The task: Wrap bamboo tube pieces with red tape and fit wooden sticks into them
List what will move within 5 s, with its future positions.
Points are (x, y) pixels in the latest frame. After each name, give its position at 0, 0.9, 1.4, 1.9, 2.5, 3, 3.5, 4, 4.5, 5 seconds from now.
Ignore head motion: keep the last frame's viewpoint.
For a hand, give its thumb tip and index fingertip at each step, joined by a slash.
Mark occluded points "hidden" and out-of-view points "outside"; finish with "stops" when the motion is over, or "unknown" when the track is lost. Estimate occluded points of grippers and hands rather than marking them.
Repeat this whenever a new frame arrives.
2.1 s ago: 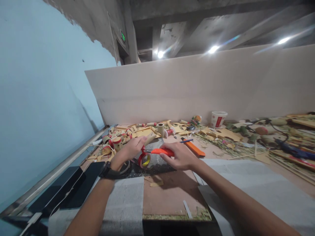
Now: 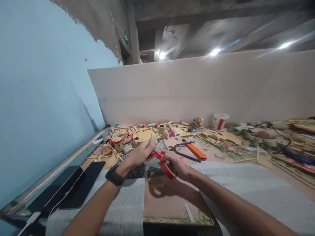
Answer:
bamboo tube with red-taped end: (153, 141) (149, 138) (122, 136) (153, 135) (156, 138) (154, 138) (156, 139) (158, 141) (153, 136) (154, 145)
red tape roll: (168, 170) (169, 171) (177, 169) (175, 167) (173, 161) (173, 162) (174, 161) (176, 159) (174, 162) (171, 148)
left hand: (158, 142)/(153, 153) (154, 139)/(150, 146) (123, 127)/(122, 138) (155, 133)/(155, 145) (161, 137)/(161, 141) (160, 136)/(159, 135) unknown
right hand: (160, 159)/(161, 159) (156, 159)/(162, 164) (163, 161)/(168, 166) (160, 158)/(160, 153) (163, 147)/(163, 151) (163, 148)/(164, 152) (163, 145)/(166, 151) (163, 146)/(166, 151) (162, 149)/(167, 152) (171, 144)/(168, 140)

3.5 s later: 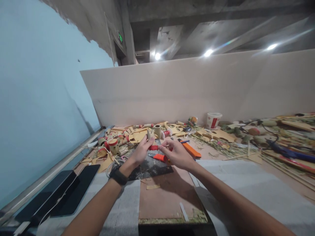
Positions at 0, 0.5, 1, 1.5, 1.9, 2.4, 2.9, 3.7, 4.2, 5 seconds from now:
bamboo tube with red-taped end: (151, 140) (153, 141) (147, 137) (150, 146) (146, 153) (152, 152) (158, 150) (158, 148) (152, 141) (156, 145)
red tape roll: (168, 161) (170, 159) (168, 162) (165, 148) (184, 147) (201, 145) stops
right hand: (158, 146)/(161, 151) (158, 146)/(161, 151) (157, 149)/(163, 152) (166, 144)/(163, 141) (192, 143)/(189, 139) (156, 157)/(155, 160) (157, 159)/(157, 161) (157, 156)/(157, 166) (158, 151)/(157, 146) (157, 155)/(151, 147)

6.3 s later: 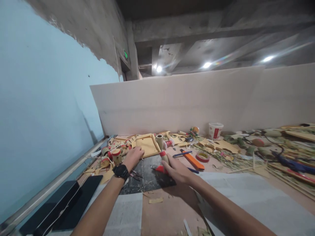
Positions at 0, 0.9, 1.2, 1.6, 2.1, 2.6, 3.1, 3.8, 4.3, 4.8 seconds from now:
bamboo tube with red-taped end: (165, 159) (165, 160) (163, 162) (161, 167) (160, 172) (159, 174) stops
black smartphone: (81, 201) (81, 201) (81, 201) (81, 201) (81, 201) (92, 196) (87, 188) (85, 198) (86, 199) (80, 202)
yellow cardboard sheet: (147, 146) (145, 146) (150, 150) (147, 152) stops
left hand: (139, 155)/(143, 157) (133, 157)/(138, 156) (140, 159)/(145, 154) (108, 179)/(104, 179) (94, 196)/(94, 186) (103, 186)/(93, 176) (100, 179)/(86, 173) (88, 175)/(101, 181) (86, 176)/(99, 176) (82, 170)/(98, 182)
right hand: (163, 161)/(165, 164) (162, 162)/(166, 165) (160, 164)/(166, 168) (159, 172)/(164, 174) (158, 176)/(163, 178) (158, 179)/(163, 180) stops

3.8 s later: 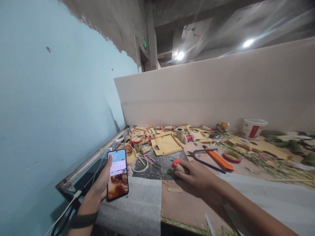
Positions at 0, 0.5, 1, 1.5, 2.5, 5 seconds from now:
left hand: (116, 157)/(126, 163) (115, 157)/(125, 159) (111, 152)/(123, 164) unknown

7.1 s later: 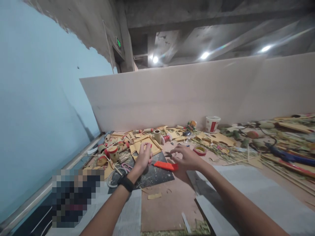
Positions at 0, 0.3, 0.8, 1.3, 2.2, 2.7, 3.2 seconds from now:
bamboo tube with red-taped end: (148, 150) (148, 149) (133, 151) (134, 144) (131, 141) (140, 145) (141, 151)
yellow cardboard sheet: (145, 147) (145, 147) (145, 147) (145, 147) (147, 157) (142, 157) (142, 157)
thin wooden stick: hidden hidden hidden hidden hidden (187, 136) (180, 158)
left hand: (151, 142)/(152, 147) (150, 147)/(149, 149) (129, 155)/(131, 153) (131, 147)/(133, 143) (141, 137)/(138, 143) (150, 141)/(148, 148) (142, 146)/(144, 148)
right hand: (173, 157)/(170, 156) (167, 159)/(167, 163) (161, 163)/(160, 163) (163, 161)/(162, 163) (161, 153)/(159, 152) (187, 132)/(181, 138) (169, 155)/(163, 156)

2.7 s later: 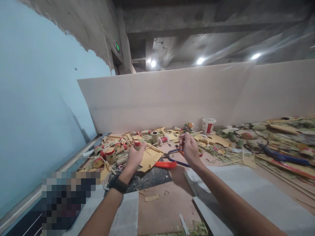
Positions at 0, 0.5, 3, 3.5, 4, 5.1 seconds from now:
bamboo tube with red-taped end: (137, 146) (139, 152) (165, 162) (164, 157) (160, 155) (154, 151)
thin wooden stick: (185, 137) (177, 158) hidden hidden hidden hidden
left hand: (147, 142)/(146, 149) (140, 147)/(142, 149) (173, 164)/(171, 153) (171, 161)/(168, 151) (168, 157)/(163, 150) (160, 151)/(158, 149)
right hand: (184, 133)/(178, 138) (167, 155)/(160, 156) (166, 148)/(171, 154) (166, 147)/(168, 151) (164, 148)/(167, 150) (163, 150)/(167, 151)

